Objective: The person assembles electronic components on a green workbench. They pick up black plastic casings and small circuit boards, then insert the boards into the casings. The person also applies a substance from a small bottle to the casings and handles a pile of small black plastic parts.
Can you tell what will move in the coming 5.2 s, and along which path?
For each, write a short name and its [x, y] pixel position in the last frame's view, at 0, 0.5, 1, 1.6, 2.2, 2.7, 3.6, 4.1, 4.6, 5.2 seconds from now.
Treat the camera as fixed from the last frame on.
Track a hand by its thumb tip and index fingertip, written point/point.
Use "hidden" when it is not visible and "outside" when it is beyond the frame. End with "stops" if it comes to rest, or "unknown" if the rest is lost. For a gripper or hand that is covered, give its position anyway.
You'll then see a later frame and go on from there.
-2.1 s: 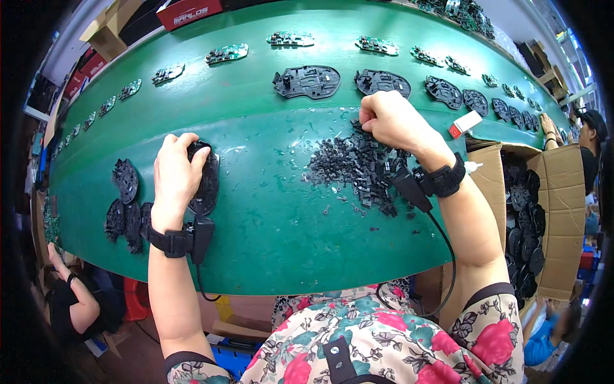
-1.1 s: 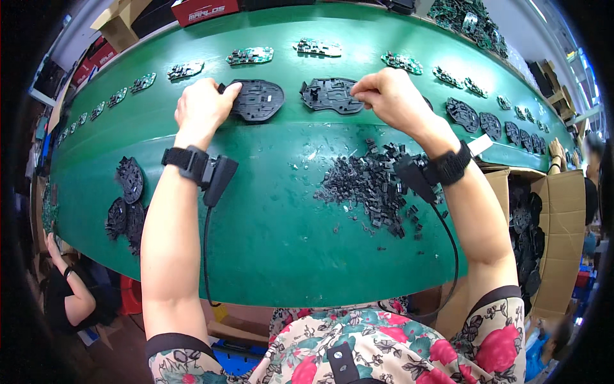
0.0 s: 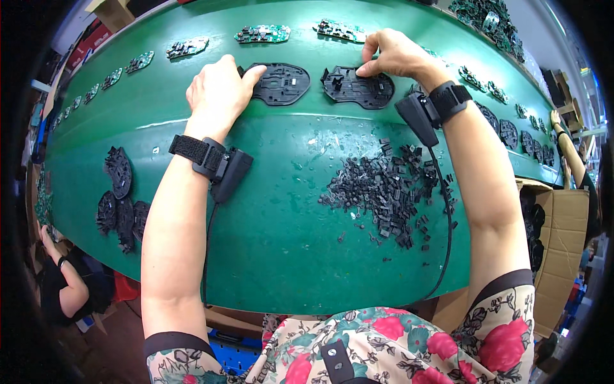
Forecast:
black plastic mouse casing: [276, 84] [304, 85] stops
black plastic mouse casing: [141, 219] [141, 219] [141, 219] [141, 219] [141, 219] [141, 219] [141, 219] [141, 219] [141, 219] [197, 193]
black plastic mouse casing: hidden hidden [159, 249] [159, 249] [159, 249] [159, 249] [159, 249] [159, 249] [159, 249] [197, 231]
left hand: [262, 69]/[231, 73] [289, 118]/[277, 109] [317, 203]/[315, 191] [310, 192]/[306, 189] [303, 147]/[302, 140] [306, 71]/[300, 66] [304, 70]/[299, 65] [277, 77]/[267, 69] [165, 266]/[141, 249] [209, 245]/[190, 219]
right hand: [363, 75]/[372, 65] [369, 75]/[379, 68] [372, 71]/[383, 67] [344, 189]/[342, 176] [317, 143]/[318, 143] [337, 58]/[340, 61] [324, 70]/[327, 64] [345, 55]/[348, 50] [376, 141]/[378, 131] [370, 146]/[371, 135]

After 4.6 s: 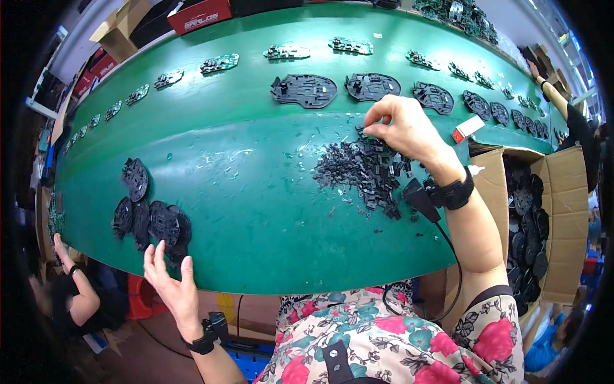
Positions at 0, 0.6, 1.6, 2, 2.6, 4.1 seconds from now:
black plastic mouse casing: [164, 223] [221, 185] [205, 114] [251, 101] [251, 98] [266, 97]
black plastic mouse casing: [178, 236] [221, 219] [214, 194] stops
left hand: [187, 260]/[164, 244] [231, 235]/[215, 209] [197, 146]/[197, 133] [217, 118]/[221, 113] [218, 119]/[224, 113] [247, 148]/[247, 134]
right hand: [371, 131]/[371, 123] [367, 137]/[367, 128] [319, 81]/[318, 70] [320, 81]/[317, 67] [322, 82]/[329, 72] [248, 124]/[251, 117]

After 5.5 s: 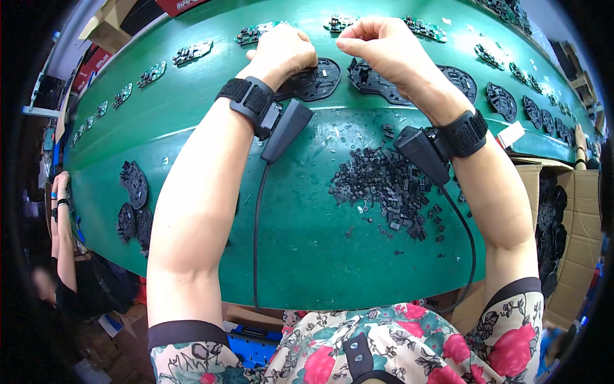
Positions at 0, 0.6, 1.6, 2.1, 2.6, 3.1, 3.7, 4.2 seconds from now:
black plastic mouse casing: hidden hidden hidden [215, 210] [217, 207] [227, 98] [254, 82] [263, 78]
left hand: [310, 62]/[308, 59] [319, 63]/[309, 56] [330, 55]/[318, 52] [212, 224]/[202, 207] [232, 243]/[209, 221] [213, 128]/[208, 102] [232, 102]/[233, 75] [332, 208]/[329, 200]
right hand: [337, 43]/[343, 45] [374, 48]/[375, 51] [403, 112]/[400, 107] [394, 133]/[391, 121] [400, 132]/[387, 122] [355, 62]/[356, 67] [346, 62]/[347, 59] [358, 47]/[360, 45]

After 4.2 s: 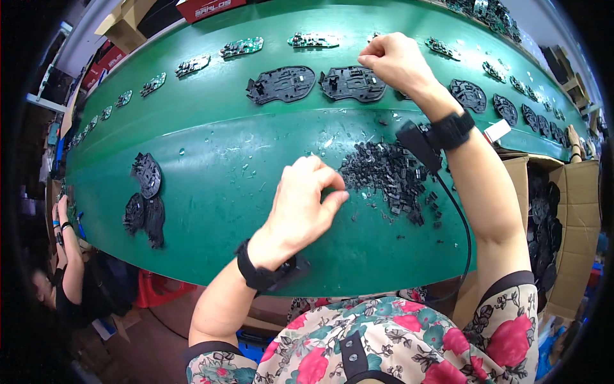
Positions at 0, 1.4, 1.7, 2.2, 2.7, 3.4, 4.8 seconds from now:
black plastic mouse casing: [154, 222] [154, 222] [154, 222] [154, 222] [154, 222] [154, 222] [135, 215]
left hand: [339, 195]/[337, 188] [307, 158]/[304, 150] [290, 84]/[288, 83] [292, 76]/[286, 68] [291, 75]/[291, 71] [295, 74]/[285, 69] [138, 227]/[129, 219]
right hand: [364, 61]/[366, 58] [318, 150]/[321, 150] [339, 105]/[339, 103] [350, 121]/[351, 119] [367, 116]/[368, 114] [362, 114]/[365, 112] [311, 65]/[312, 63]

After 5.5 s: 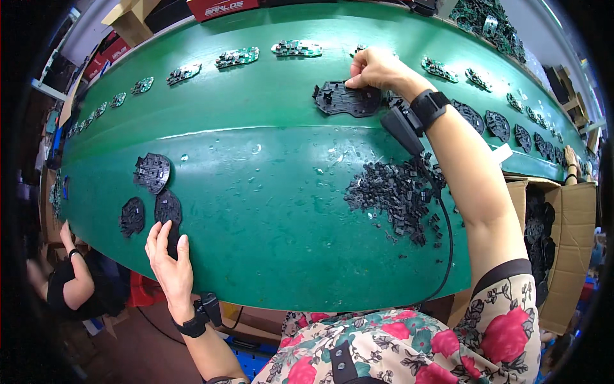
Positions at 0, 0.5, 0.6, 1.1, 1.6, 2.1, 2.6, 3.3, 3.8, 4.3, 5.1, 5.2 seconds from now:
black plastic mouse casing: [169, 217] [167, 215] [166, 215] [164, 216] [195, 211] [219, 149] [283, 92] [290, 87] stops
left hand: [181, 238]/[167, 224] [180, 236]/[165, 220] [180, 237]/[166, 220] [179, 237]/[164, 220] [213, 243]/[203, 225] [246, 161]/[238, 152] [250, 115]/[256, 110] [259, 134]/[261, 126] [322, 158]/[319, 139] [329, 143]/[332, 133] [295, 75]/[291, 72] [296, 75]/[291, 72]
right hand: [346, 89]/[355, 79] [350, 85]/[351, 79] [354, 83]/[353, 77] [369, 93]/[363, 83] [400, 92]/[397, 83] [408, 154]/[409, 143] [388, 160]/[387, 153] [354, 153]/[351, 148] [345, 152]/[340, 146] [342, 141]/[337, 134] [344, 176]/[348, 172] [344, 176]/[348, 172]

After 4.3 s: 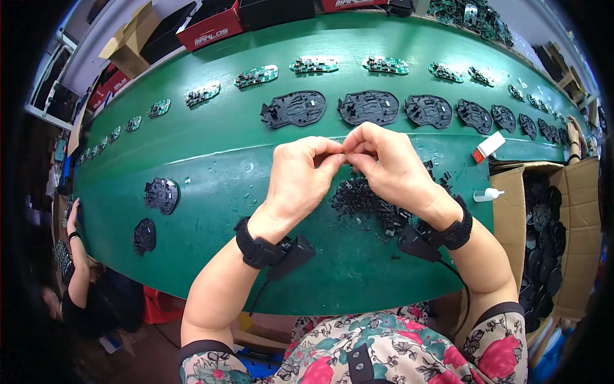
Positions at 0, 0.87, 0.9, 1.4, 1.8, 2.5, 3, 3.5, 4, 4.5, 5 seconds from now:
black plastic mouse casing: [162, 195] [162, 195] [162, 195] [162, 195] [162, 195] [162, 195] [162, 195] [162, 195] [162, 195] [153, 187] [192, 190]
left hand: [341, 158]/[343, 148] [302, 97]/[297, 94] [302, 97]/[298, 94] [301, 96]/[297, 93] [302, 99]/[295, 96] [303, 101]/[294, 96] [306, 98]/[299, 89] [310, 97]/[297, 90] [313, 93]/[303, 90] [165, 176]/[153, 167] [218, 200]/[207, 174]
right hand: [353, 154]/[349, 148] [359, 187]/[362, 182] [359, 187]/[362, 183] [363, 189]/[367, 184] [375, 188]/[379, 183] [340, 120]/[342, 114] [323, 97]/[326, 89] [324, 97]/[326, 90] [324, 95]/[329, 88] [390, 140]/[386, 131] [379, 153]/[377, 147]

